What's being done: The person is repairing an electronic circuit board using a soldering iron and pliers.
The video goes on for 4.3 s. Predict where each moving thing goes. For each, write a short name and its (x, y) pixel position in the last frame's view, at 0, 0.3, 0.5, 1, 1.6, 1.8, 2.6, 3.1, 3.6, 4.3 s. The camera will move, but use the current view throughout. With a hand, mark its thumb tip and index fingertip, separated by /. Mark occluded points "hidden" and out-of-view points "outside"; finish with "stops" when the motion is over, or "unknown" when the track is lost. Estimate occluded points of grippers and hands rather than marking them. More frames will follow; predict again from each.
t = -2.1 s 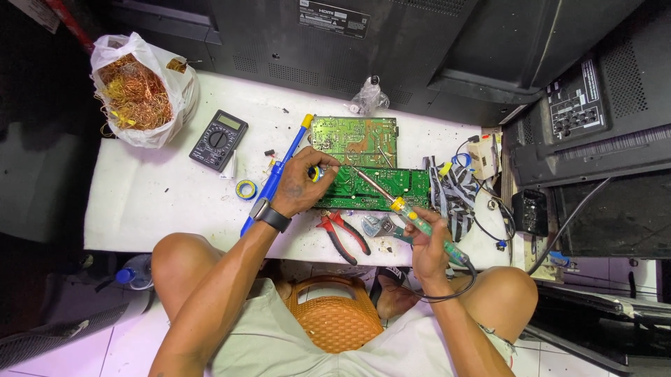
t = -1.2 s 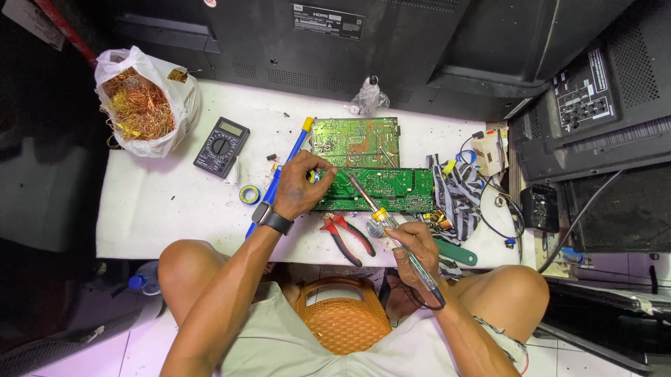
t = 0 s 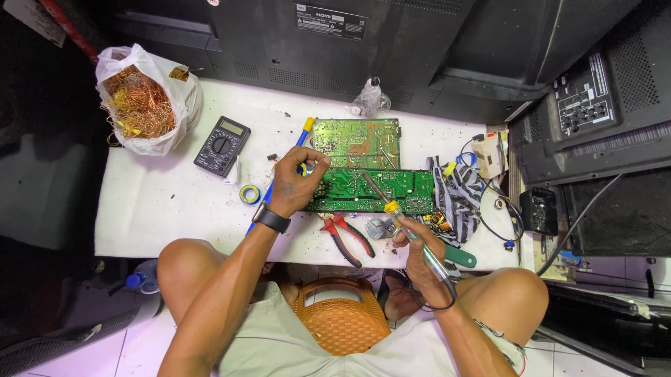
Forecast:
soldering iron with green handle and yellow collar: (402, 220) (380, 223) (376, 224) (387, 222) (382, 230) (381, 230) (382, 229) stops
small yellow and blue solder wire spool: (303, 169) (294, 165) (296, 167) (306, 173) (311, 187) stops
left hand: (327, 160)/(325, 161) (319, 152)/(320, 152) (322, 156)/(322, 156) (331, 167)/(327, 164) (337, 183)/(332, 181) (336, 185)/(332, 183) (336, 184)/(331, 182) (336, 185)/(331, 181) (335, 182)/(330, 179) (334, 177)/(328, 177)
right hand: (419, 243)/(400, 220) (376, 255)/(371, 233) (379, 251)/(366, 234) (384, 229)/(387, 220) (387, 234)/(378, 235) (388, 234)/(378, 235) (387, 234)/(378, 234) (387, 234)/(378, 232) (385, 234)/(379, 228) (382, 233)/(386, 224)

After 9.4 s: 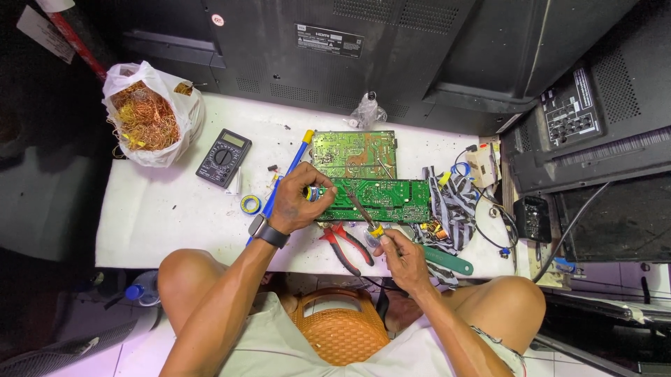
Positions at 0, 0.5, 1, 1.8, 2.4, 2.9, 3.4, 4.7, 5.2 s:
soldering iron with green handle and yellow collar: (379, 234) (379, 234) (379, 235) (379, 232) (384, 222) (391, 224) (395, 226) (400, 231) (401, 231)
right hand: (385, 240)/(376, 239) (385, 239)/(375, 239) (385, 240)/(376, 240) (385, 238)/(378, 237) (391, 235)/(383, 227) (380, 246)/(386, 228) (398, 237)/(398, 225) (401, 234)/(399, 225) (404, 234)/(402, 224)

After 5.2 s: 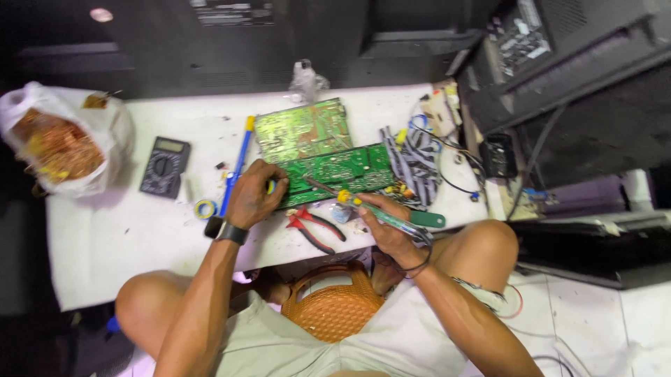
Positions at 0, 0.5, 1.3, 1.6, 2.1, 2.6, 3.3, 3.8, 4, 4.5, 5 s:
soldering iron with green handle and yellow collar: (359, 203) (385, 200) (379, 208) (367, 203) (361, 203) (353, 203) stops
small yellow and blue solder wire spool: (270, 187) (287, 189) (276, 193) (269, 192) stops
left hand: (287, 182)/(284, 178) (304, 181)/(304, 178) (290, 187)/(292, 187) (286, 184)/(284, 181) stops
right hand: (361, 205)/(358, 195) (387, 204)/(386, 191) (381, 215)/(378, 200) (370, 207)/(368, 194) (366, 202)/(361, 192) (355, 205)/(353, 193) (351, 206)/(349, 195) stops

